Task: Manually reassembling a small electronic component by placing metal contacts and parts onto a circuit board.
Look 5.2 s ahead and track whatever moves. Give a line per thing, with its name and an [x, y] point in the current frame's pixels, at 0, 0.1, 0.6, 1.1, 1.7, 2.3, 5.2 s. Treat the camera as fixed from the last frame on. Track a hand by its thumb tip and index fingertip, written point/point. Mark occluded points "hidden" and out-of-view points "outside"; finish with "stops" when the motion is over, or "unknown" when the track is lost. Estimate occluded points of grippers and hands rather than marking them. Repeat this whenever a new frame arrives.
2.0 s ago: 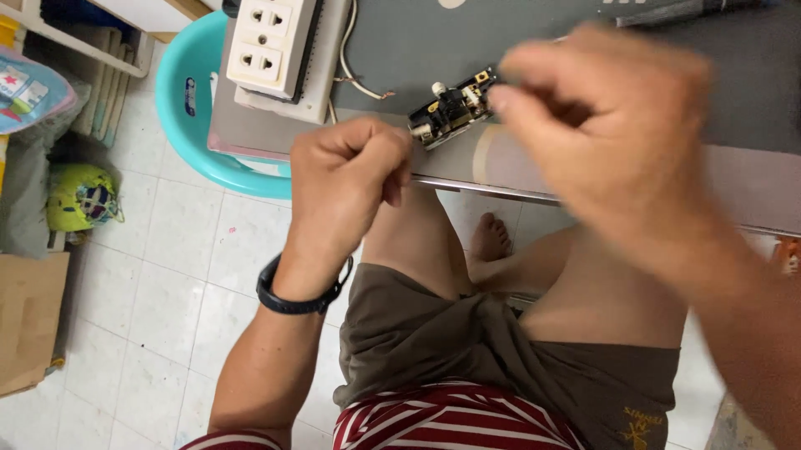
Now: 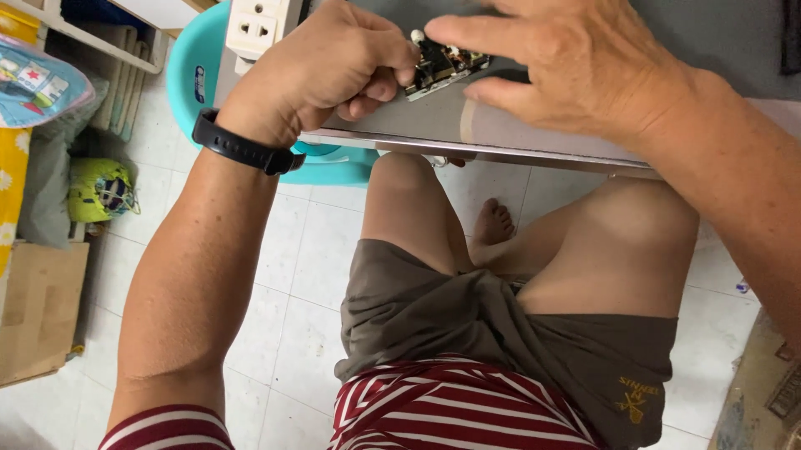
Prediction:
black circuit breaker base with mechanism: [444, 69] [441, 68] [436, 65] [440, 64] [445, 58] [451, 56] [466, 42]
left hand: [410, 67]/[396, 85] [406, 68]/[391, 83] [417, 64]/[387, 75] [425, 47]/[396, 79] [424, 46]/[398, 90] [419, 67]/[406, 92] [427, 45]/[443, 59]
right hand: [472, 81]/[441, 30] [469, 83]/[438, 37] [467, 61]/[440, 35] [467, 56]/[445, 27] [476, 52]/[470, 28] [482, 60]/[471, 26] outside/[549, 5]

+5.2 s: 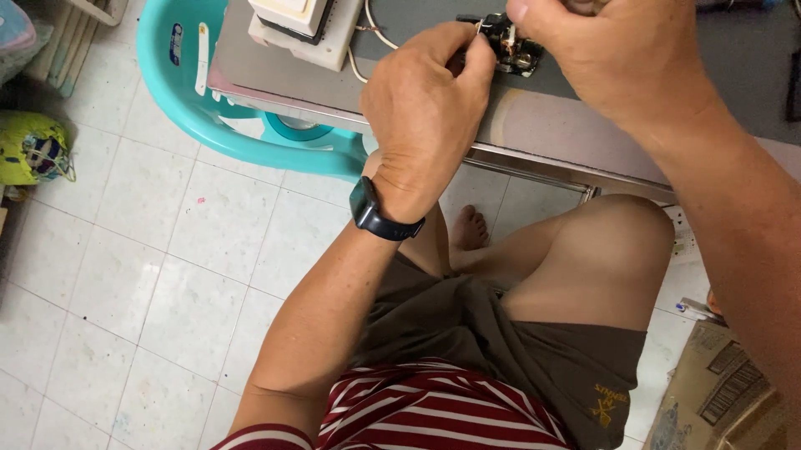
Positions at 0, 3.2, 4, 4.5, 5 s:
black circuit breaker base with mechanism: [503, 45] [510, 49] [509, 49] [512, 59] [522, 61]
small metal contact with white strip: hidden [493, 31] [489, 28] [494, 36] [505, 45]
left hand: [469, 41]/[480, 58] [491, 41]/[482, 30] [479, 39]/[478, 59] [484, 43]/[478, 60] [505, 58]/[504, 30]

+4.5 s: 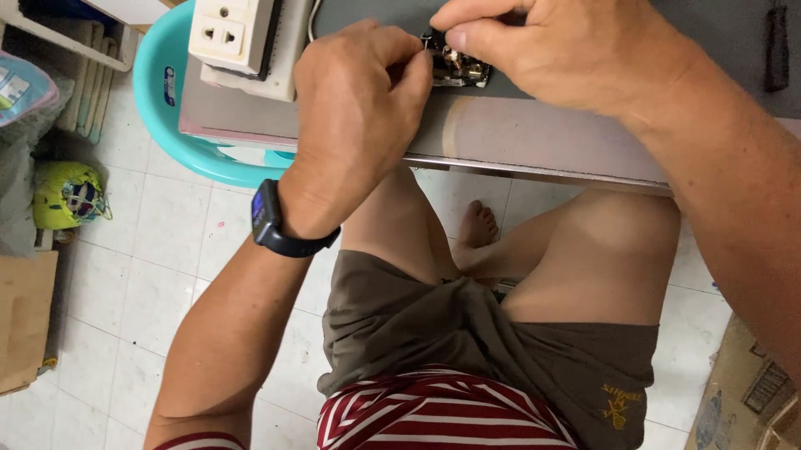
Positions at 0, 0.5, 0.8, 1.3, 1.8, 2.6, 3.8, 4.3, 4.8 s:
small metal contact with white strip: [427, 42] [435, 52] [439, 54] [443, 57] [435, 48] [432, 43] [430, 47] [436, 52] [435, 53]
left hand: [417, 52]/[416, 69] [436, 66]/[433, 36] [448, 74]/[434, 41] [452, 65]/[430, 49] [434, 63]/[425, 55] [418, 49]/[427, 52] [398, 52]/[372, 74] [410, 47]/[417, 69] [405, 51]/[423, 78]
right hand: [462, 29]/[440, 27] [472, 30]/[444, 34] [474, 30]/[445, 37] [478, 36]/[454, 38] [473, 32]/[455, 35] [475, 17]/[468, 44] [474, 25]/[452, 32] stops

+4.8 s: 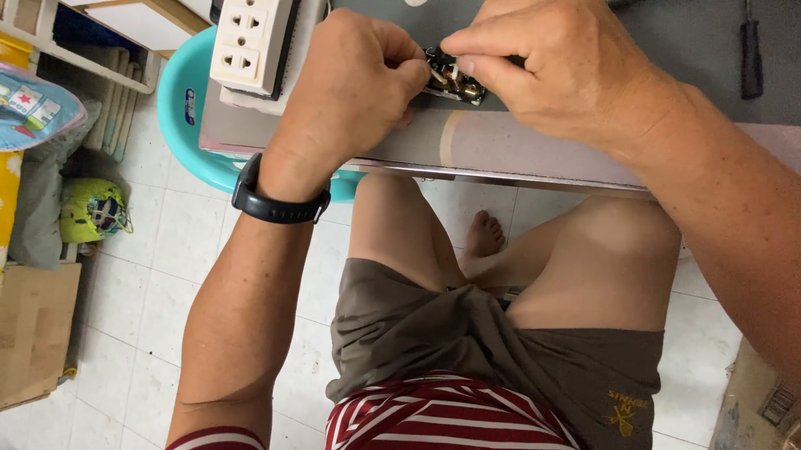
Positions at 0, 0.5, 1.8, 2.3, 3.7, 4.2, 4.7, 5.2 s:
small metal contact with white strip: [436, 74] [442, 70] [435, 66] [428, 77] [408, 88] [433, 75] [443, 63] [439, 49]
left hand: [409, 73]/[425, 97] [432, 62]/[435, 84] [450, 93]/[445, 63] [425, 99]/[420, 68] [398, 98]/[406, 100] [418, 82]/[428, 88] [427, 73]/[430, 65] [432, 63]/[426, 48]
right hand: [470, 45]/[449, 59] [474, 50]/[452, 50] [480, 47]/[451, 49] [483, 46]/[454, 50] [480, 42]/[457, 46] [466, 62]/[448, 58] [453, 54]/[452, 66] [450, 54]/[454, 69]

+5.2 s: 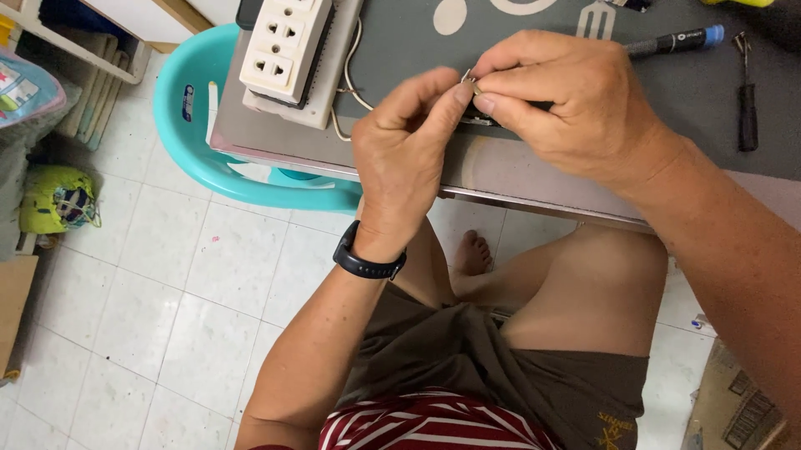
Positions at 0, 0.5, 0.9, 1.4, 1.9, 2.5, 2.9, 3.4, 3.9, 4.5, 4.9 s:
small metal contact with white strip: [471, 80] [469, 86] [454, 94] [460, 109] [466, 105] [468, 105] [469, 105] [472, 108] hidden hidden hidden
left hand: [463, 92]/[457, 77] [459, 88]/[468, 106] [438, 102]/[443, 128] [442, 113]/[447, 144] [450, 108]/[458, 135] [457, 107]/[445, 130] [452, 102]/[436, 126] [478, 117]/[482, 92] [474, 114]/[483, 103] [461, 101]/[462, 111] [470, 97]/[469, 94]
right hand: [481, 85]/[484, 100] [477, 87]/[480, 99] [475, 92]/[471, 90] [499, 87]/[475, 91] [511, 81]/[478, 86] [510, 84]/[482, 85] [505, 84]/[480, 85] [510, 85]/[483, 88] [482, 103]/[482, 92] [506, 112]/[496, 78] [489, 107]/[484, 74]

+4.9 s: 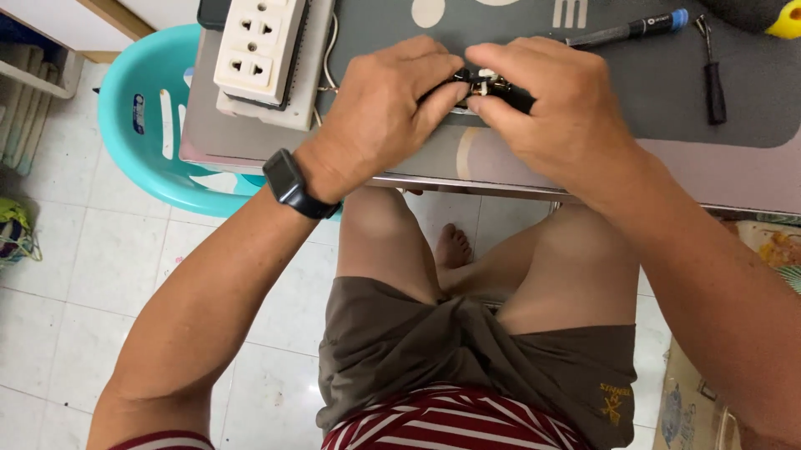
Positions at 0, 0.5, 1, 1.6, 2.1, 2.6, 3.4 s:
black circuit breaker base with mechanism: [478, 90] [483, 90] [465, 90] [474, 91] [493, 86] [502, 76] [498, 78]
left hand: [462, 84]/[459, 81] [464, 83]/[452, 87] [451, 84]/[463, 80] [457, 96]/[468, 87] [469, 89]/[473, 90] [478, 87]/[490, 91] [495, 122]/[491, 76]
right hand: [477, 94]/[472, 61] [480, 86]/[475, 71] [477, 89]/[475, 71] [484, 92]/[473, 77] [512, 122]/[516, 59] [526, 92]/[532, 74] [523, 96]/[509, 77]

